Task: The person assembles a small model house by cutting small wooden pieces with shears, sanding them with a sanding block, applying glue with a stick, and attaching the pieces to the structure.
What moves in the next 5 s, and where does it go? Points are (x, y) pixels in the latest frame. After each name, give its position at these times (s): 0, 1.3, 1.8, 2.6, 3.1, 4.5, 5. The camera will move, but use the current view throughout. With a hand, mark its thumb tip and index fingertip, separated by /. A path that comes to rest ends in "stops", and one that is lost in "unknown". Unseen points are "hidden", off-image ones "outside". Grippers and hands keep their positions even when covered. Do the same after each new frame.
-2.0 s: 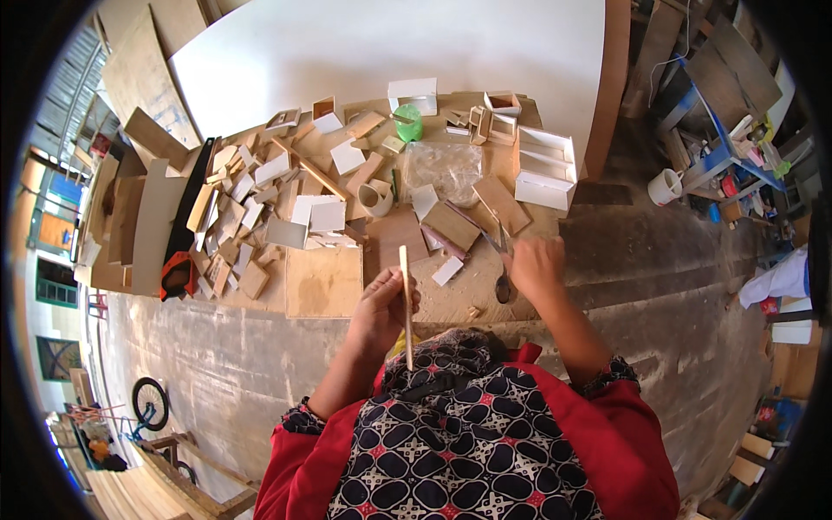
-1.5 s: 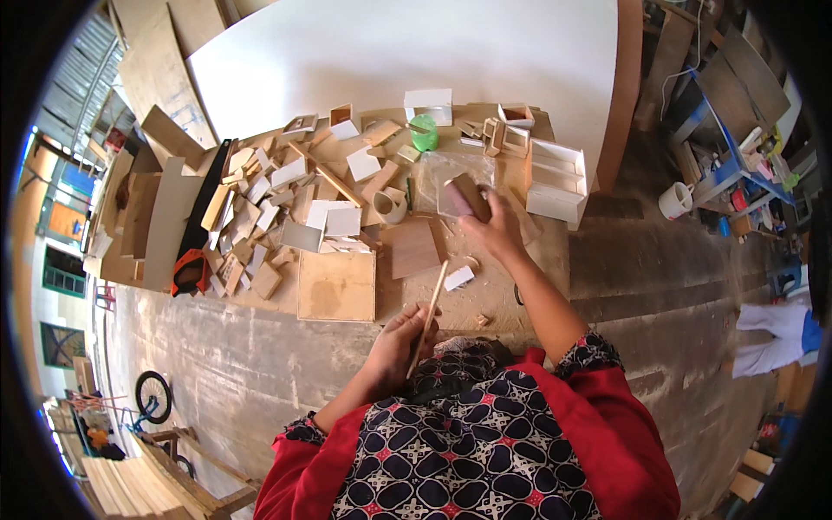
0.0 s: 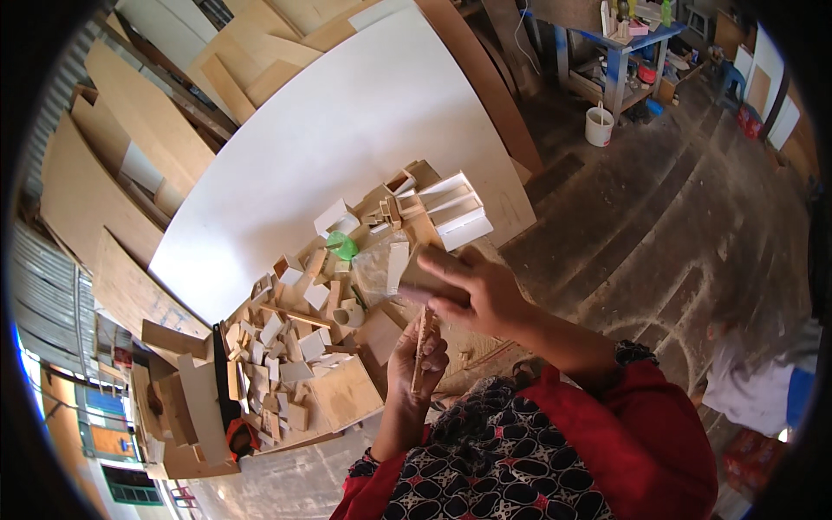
wooden sanding block with reddish sandpaper: (435, 277) (440, 315) (430, 305) (436, 274) (434, 305) (343, 511) (330, 499)
thin flat wooden strip: (420, 348) hidden (426, 363) (439, 349) (433, 371) hidden (382, 493)
left hand: (413, 322)/(423, 319) (422, 324)/(429, 308) (421, 329)/(431, 316) (427, 339)/(439, 324) (436, 362)/(453, 353) (372, 481)/(380, 478) (369, 480)/(379, 467)
right hand: (437, 315)/(427, 269) (444, 327)/(432, 285) (443, 322)/(430, 281) (448, 294)/(438, 253) (460, 326)/(448, 281) (377, 494)/(351, 472) (366, 480)/(340, 458)

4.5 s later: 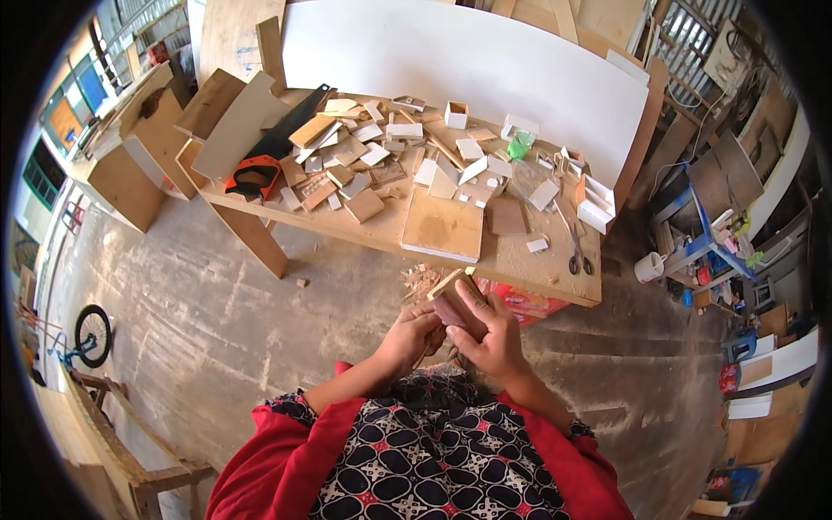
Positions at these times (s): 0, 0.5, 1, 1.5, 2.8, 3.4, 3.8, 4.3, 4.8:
wooden sanding block with reddish sandpaper: (458, 304) (470, 278) (511, 243) (521, 243) (539, 224) (517, 249) (520, 253) (521, 255) (537, 239)
thin flat wooden strip: hidden (436, 330) (479, 279) (487, 278) (489, 264) (465, 297) (474, 290) (485, 281) (495, 272)
left hand: (442, 309)/(455, 311) (447, 304)/(465, 299) (471, 290)/(482, 276) (492, 303)/(503, 272) (487, 261)/(499, 264) (484, 268)/(493, 272) (485, 270)/(495, 269) (494, 275)/(504, 276) (494, 284)/(505, 273)
right hand: (458, 320)/(470, 276) (471, 296)/(484, 253) (502, 265)/(515, 225) (517, 265)/(530, 226) (522, 256)/(532, 217) (515, 269)/(523, 231) (517, 271)/(527, 230) (521, 269)/(531, 232) (529, 261)/(542, 224)

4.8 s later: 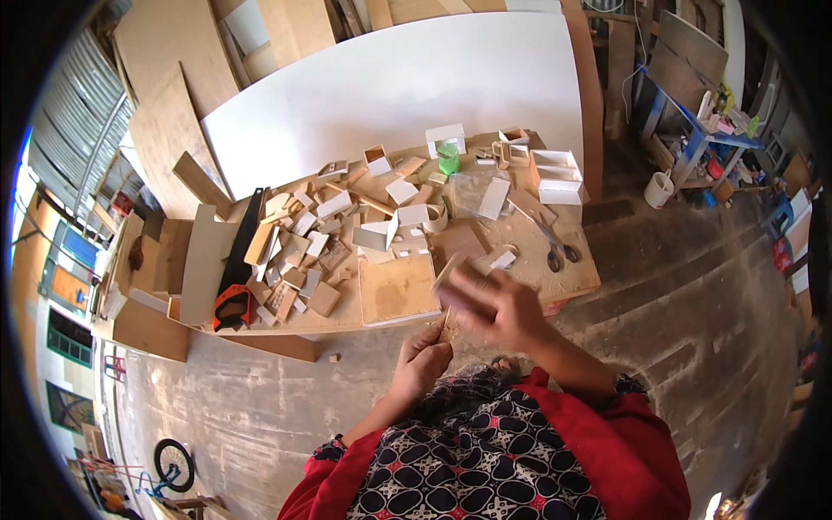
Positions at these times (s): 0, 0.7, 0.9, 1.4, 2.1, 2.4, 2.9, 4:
wooden sanding block with reddish sandpaper: (467, 289) (465, 294) (448, 327) (453, 298) (475, 277) (494, 265) (485, 270) (527, 237)
thin flat wooden strip: (445, 333) (441, 335) (440, 335) (436, 337) (447, 321) (448, 318) (455, 321) (446, 315)
right hand: (468, 314)/(465, 271) (463, 324)/(453, 287) (457, 342)/(440, 308) (462, 313)/(455, 271) (479, 300)/(474, 260) (492, 291)/(488, 254) (478, 295)/(475, 260) (519, 247)/(535, 219)

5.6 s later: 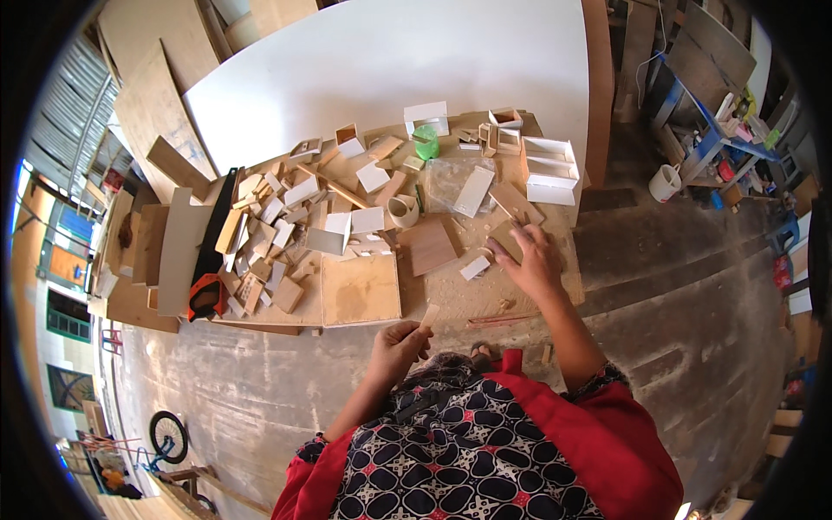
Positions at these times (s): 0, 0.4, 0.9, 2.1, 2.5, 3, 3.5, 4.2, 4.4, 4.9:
metal shears with dark handles: (537, 268) (537, 268) (533, 246) (485, 309) (486, 292) (521, 278) (525, 276) (521, 272) stops
wooden sanding block with reddish sandpaper: (507, 242) (487, 228) (457, 232) stops
thin flat wooden strip: (426, 321) (421, 314) (411, 301) (456, 286) (466, 287) (496, 277) (501, 282) (494, 282) stops
left hand: (425, 328)/(431, 335) (420, 321)/(428, 322) (411, 306)/(417, 306) (455, 288)/(459, 296) (464, 291)/(469, 300) (497, 280)/(501, 293) (500, 287)/(508, 293) (493, 281)/(501, 292) stops
right hand: (504, 254)/(515, 229) (487, 244)/(497, 214) (538, 272)/(550, 254) (480, 346)/(493, 320) (482, 331)/(487, 298) (519, 313)/(518, 298) (523, 313)/(515, 290) (521, 303)/(523, 287) stops

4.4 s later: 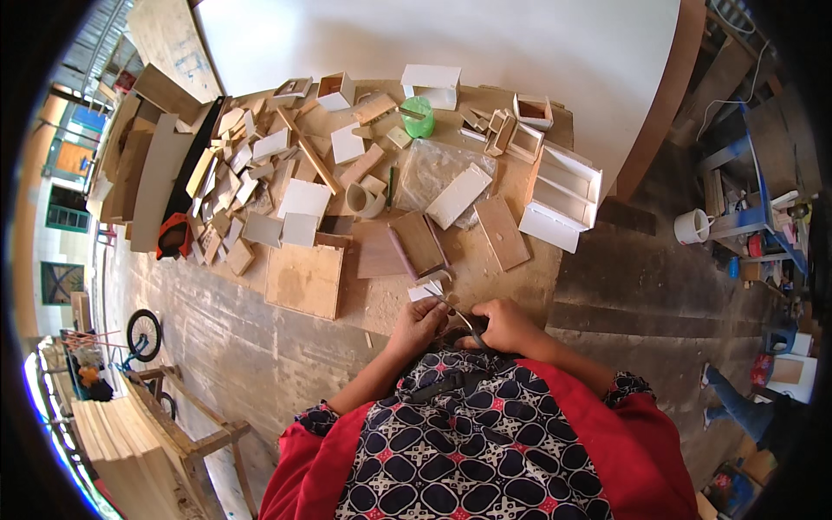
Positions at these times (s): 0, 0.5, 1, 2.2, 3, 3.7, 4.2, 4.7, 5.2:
left hand: (444, 305)/(448, 318) (444, 302)/(444, 319) (448, 303)/(450, 317) (439, 312)/(445, 318) (432, 305)/(439, 313) (429, 309)/(435, 319) (438, 321)/(446, 322) (441, 308)/(444, 323) (447, 302)/(450, 315)
right hand: (463, 346)/(474, 323) (466, 337)/(476, 323) (460, 342)/(474, 322) (461, 340)/(474, 318) (455, 352)/(463, 319) (448, 352)/(458, 317) (451, 353)/(459, 313) (461, 347)/(470, 324) (455, 346)/(477, 322)

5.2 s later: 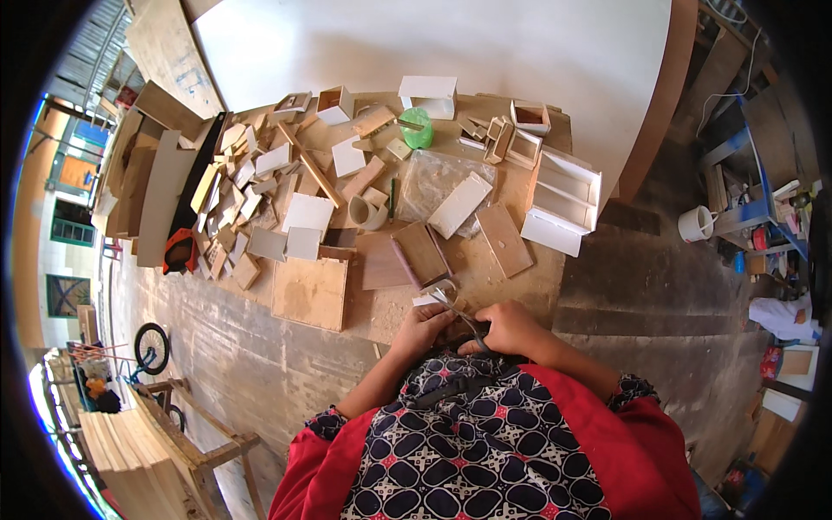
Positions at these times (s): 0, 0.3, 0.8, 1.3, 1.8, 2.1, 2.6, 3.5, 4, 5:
metal shears with dark handles: (469, 324) (471, 323) (469, 331) (471, 327) (462, 330) (463, 329) (465, 328) (473, 325) (494, 324) (489, 253)
thin flat wooden strip: (456, 305) (457, 303) (439, 305) (433, 306) (441, 312) (443, 312) (448, 310) (455, 305) hidden hidden
left hand: (452, 311)/(456, 324) (452, 311)/(452, 326) (438, 306)/(444, 311) (430, 311)/(439, 316) (436, 318)/(445, 329) (438, 319)/(444, 330) (443, 318)/(451, 328) (454, 314)/(456, 327) (447, 315)/(453, 325) (451, 275)/(450, 261)
right hand: (461, 355)/(483, 330) (463, 352)/(481, 332) (462, 362)/(482, 337) (462, 354)/(481, 328) (454, 363)/(460, 321) (458, 360)/(465, 327) (459, 358)/(471, 328) (464, 356)/(488, 332) (484, 348)/(495, 320) (499, 273)/(507, 262)

